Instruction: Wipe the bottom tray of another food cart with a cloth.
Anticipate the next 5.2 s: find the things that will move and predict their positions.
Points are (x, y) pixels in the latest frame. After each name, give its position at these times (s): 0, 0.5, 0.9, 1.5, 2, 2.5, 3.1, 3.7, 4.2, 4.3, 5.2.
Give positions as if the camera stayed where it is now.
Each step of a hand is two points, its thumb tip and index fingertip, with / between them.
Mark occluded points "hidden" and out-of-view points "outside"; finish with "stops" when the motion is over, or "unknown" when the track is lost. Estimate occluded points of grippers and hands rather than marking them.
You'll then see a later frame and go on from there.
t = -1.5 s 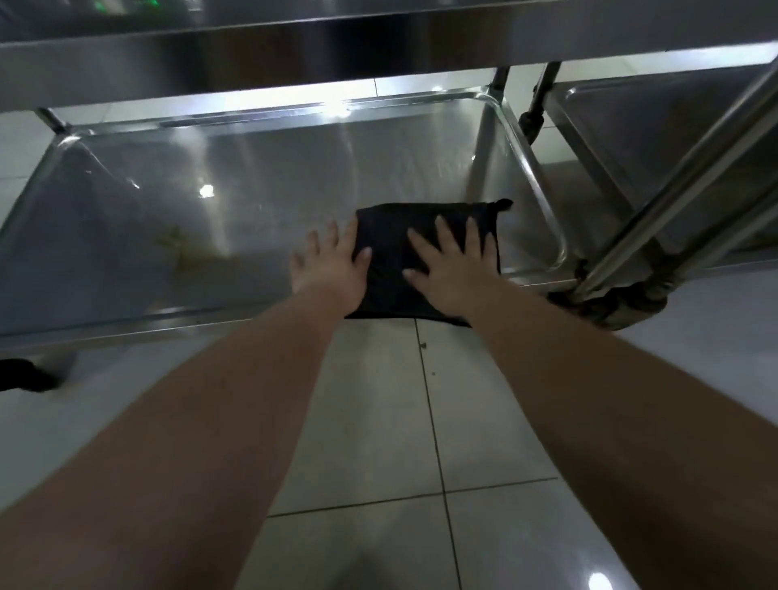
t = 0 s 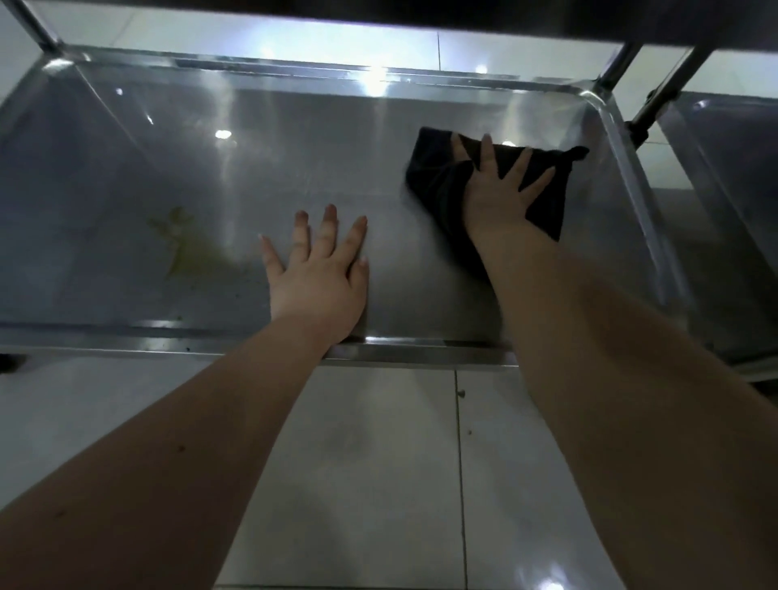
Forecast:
dark gray cloth with purple underside: (490, 195) (494, 295) (481, 199) (471, 226) (493, 278) (589, 278) (473, 281) (344, 269) (268, 271) (276, 276) (278, 280)
left hand: (360, 256)/(359, 213) (366, 258)/(362, 215) (378, 258)/(364, 212) (360, 253)/(356, 208) (370, 252)/(365, 211) (373, 254)/(368, 212) (174, 237)/(185, 199) (173, 236)/(186, 198) (172, 241)/(184, 201) (171, 241)/(184, 201) (79, 230)/(91, 193)
right hand: (448, 189)/(452, 137) (427, 283)/(442, 220) (423, 192)/(442, 146) (413, 224)/(427, 176) (426, 272)/(450, 213) (523, 262)/(551, 216) (404, 269)/(436, 216) (276, 260)/(318, 207) (184, 261)/(233, 205) (198, 262)/(244, 206) (194, 272)/(245, 213)

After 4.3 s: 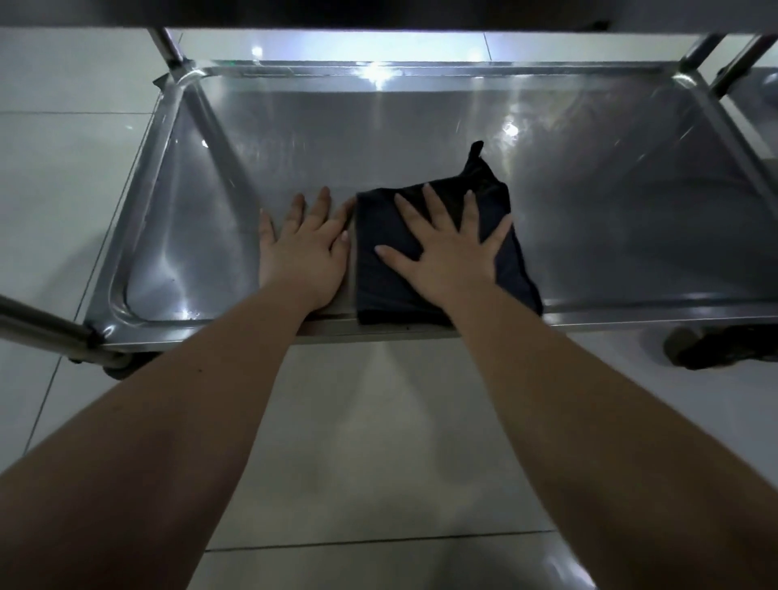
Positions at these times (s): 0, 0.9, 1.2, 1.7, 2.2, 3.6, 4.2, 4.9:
dark gray cloth with purple underside: (441, 255) (450, 258) (441, 244) (401, 253) (332, 218) (338, 278) (300, 283) (235, 283)
left hand: (342, 230)/(345, 193) (258, 225)/(257, 191) (258, 230)/(259, 194) (251, 227)/(250, 189) (244, 229)/(240, 191) (244, 229)/(249, 191) (360, 278)/(334, 223) (293, 282)/(271, 226)
right hand: (378, 246)/(401, 194) (379, 255)/(406, 200) (373, 237)/(401, 186) (342, 256)/(353, 204) (265, 220)/(287, 172) (268, 280)/(295, 225) (400, 260)/(404, 222) (330, 248)/(334, 205)

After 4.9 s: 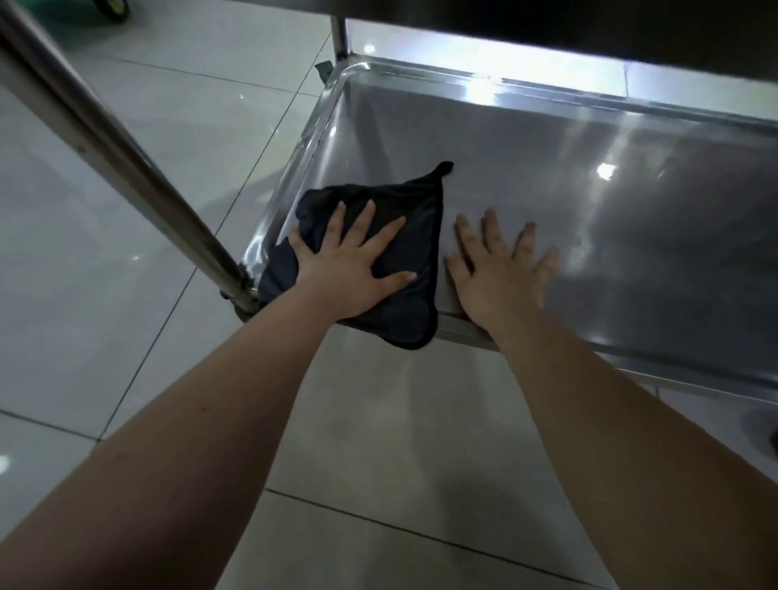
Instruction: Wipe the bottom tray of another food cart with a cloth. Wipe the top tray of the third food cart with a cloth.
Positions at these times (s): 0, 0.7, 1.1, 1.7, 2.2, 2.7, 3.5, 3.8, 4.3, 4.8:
dark gray cloth with purple underside: (359, 260) (340, 236) (335, 217) (343, 252) (491, 281) (428, 254) (560, 286) (604, 319) outside hidden
left hand: (412, 272)/(400, 216) (386, 256)/(374, 198) (387, 221)/(373, 171) (399, 277)/(381, 207) (558, 311)/(529, 238) (508, 275)/(460, 210) (545, 270)/(543, 238) (574, 284)/(574, 267) outside unknown
right hand: (450, 249)/(462, 210) (449, 255)/(461, 218) (448, 255)/(460, 219) (584, 296)/(596, 252) (579, 296)/(594, 252) (579, 294)/(597, 252) (587, 276)/(589, 256) (641, 301)/(643, 288) outside unknown

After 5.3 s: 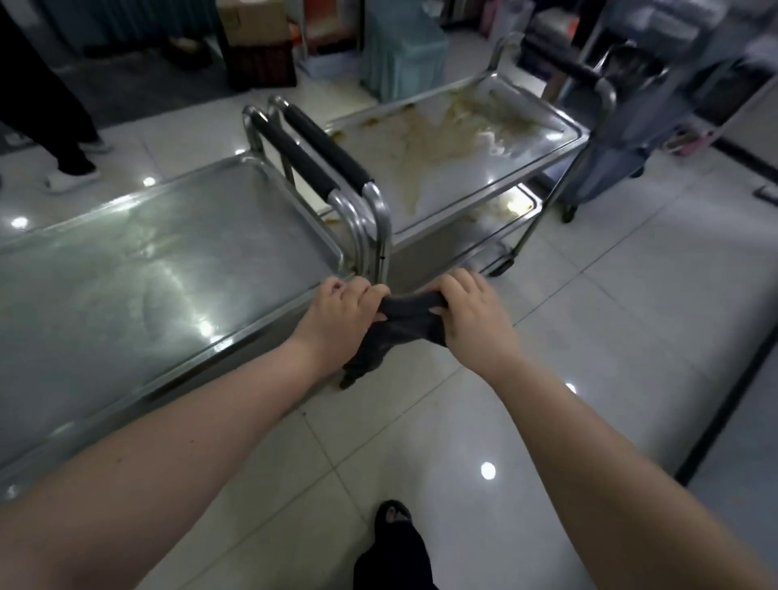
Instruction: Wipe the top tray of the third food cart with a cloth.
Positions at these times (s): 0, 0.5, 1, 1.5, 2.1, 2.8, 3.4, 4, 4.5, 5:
dark gray cloth with purple underside: (399, 324) (507, 221) (481, 149) (455, 139) (445, 155) (447, 144) (434, 127) (440, 147) (433, 171) (424, 180)
left hand: (377, 311)/(377, 287) (472, 217)/(485, 192) (456, 133)/(457, 132) (427, 132)/(434, 127) (447, 172)/(437, 167) (427, 141)/(421, 141) (406, 94)/(402, 94) (432, 152)/(425, 148) (427, 175)/(408, 163) (399, 170)/(385, 164)
right hand: (436, 309)/(432, 296) (552, 199)/(545, 185) (507, 139)/(502, 134) (476, 131)/(468, 129) (472, 161)/(466, 154) (451, 125)/(447, 128) (432, 97)/(430, 97) (454, 148)/(447, 144) (443, 161)/(426, 156) (420, 191)/(401, 177)

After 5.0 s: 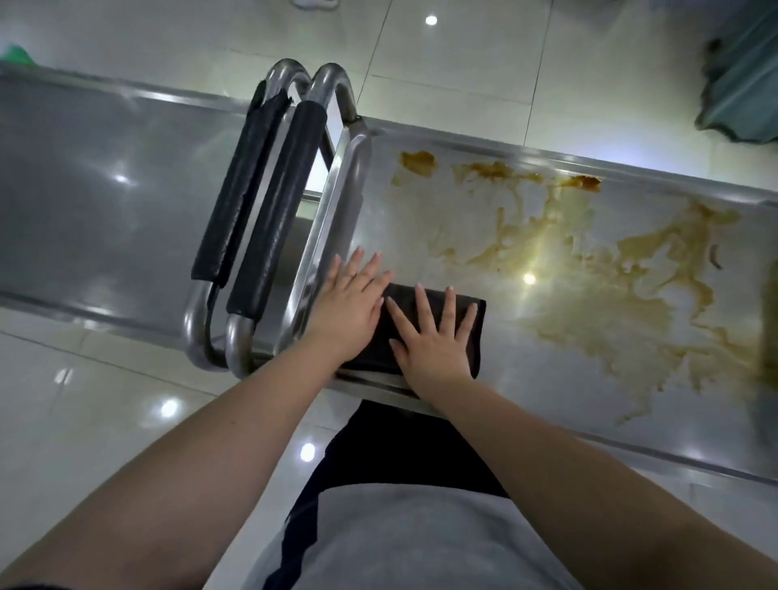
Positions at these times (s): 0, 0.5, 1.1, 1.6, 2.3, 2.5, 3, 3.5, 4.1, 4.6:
dark gray cloth with purple underside: (413, 331) (410, 343) (448, 269) (455, 217) (444, 251) (437, 184) (446, 338) (441, 181) (454, 252) (425, 332)
left hand: (381, 293)/(388, 264) (367, 244)/(371, 212) (365, 245)/(369, 212) (364, 244)/(361, 210) (364, 244)/(363, 210) (364, 244)/(357, 208) (362, 240)/(356, 206) (362, 242)/(357, 207) (366, 239)/(361, 205) (367, 232)/(365, 199)
right hand: (391, 338)/(393, 296) (375, 333)/(385, 299) (406, 270)/(416, 235) (418, 214)/(428, 183) (405, 254)/(410, 220) (398, 183)/(408, 154) (404, 352)/(399, 317) (405, 185)/(412, 158) (417, 252)/(427, 217) (383, 340)/(383, 302)

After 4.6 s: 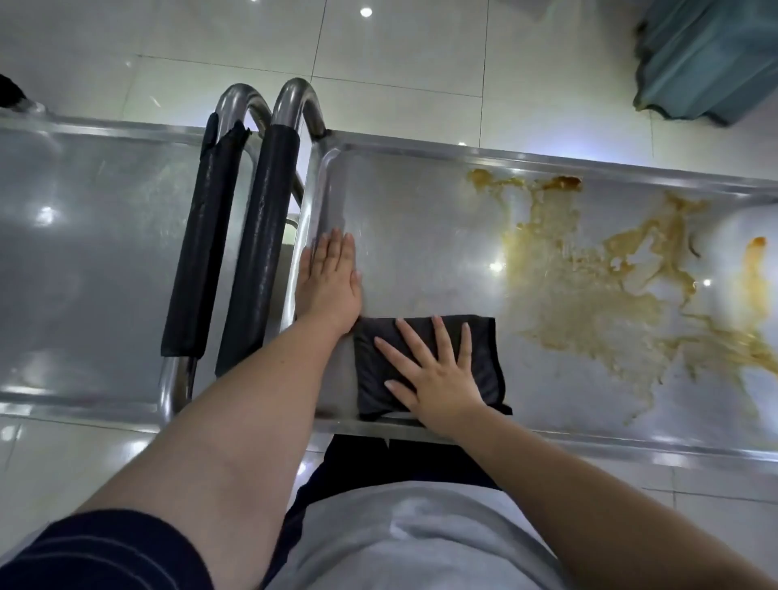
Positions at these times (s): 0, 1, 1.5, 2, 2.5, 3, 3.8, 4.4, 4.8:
dark gray cloth with purple underside: (429, 367) (374, 282) (376, 333) (383, 182) (375, 316) (405, 182) (436, 378) (366, 363) (376, 377)
left hand: (351, 266)/(343, 230) (424, 281)/(408, 237) (426, 342)/(396, 293) (425, 197)/(403, 155) (423, 327)/(393, 278) (448, 189)/(421, 151) (492, 400)/(457, 334) (430, 375)/(385, 316) (425, 393)/(385, 333)
right hand: (386, 383)/(380, 340) (464, 262)/(460, 230) (443, 243)/(449, 208) (449, 238)/(454, 204) (460, 258)/(466, 224) (471, 265)/(479, 232) (493, 294)/(489, 259) (483, 305)/(480, 265) (486, 301)/(479, 267)

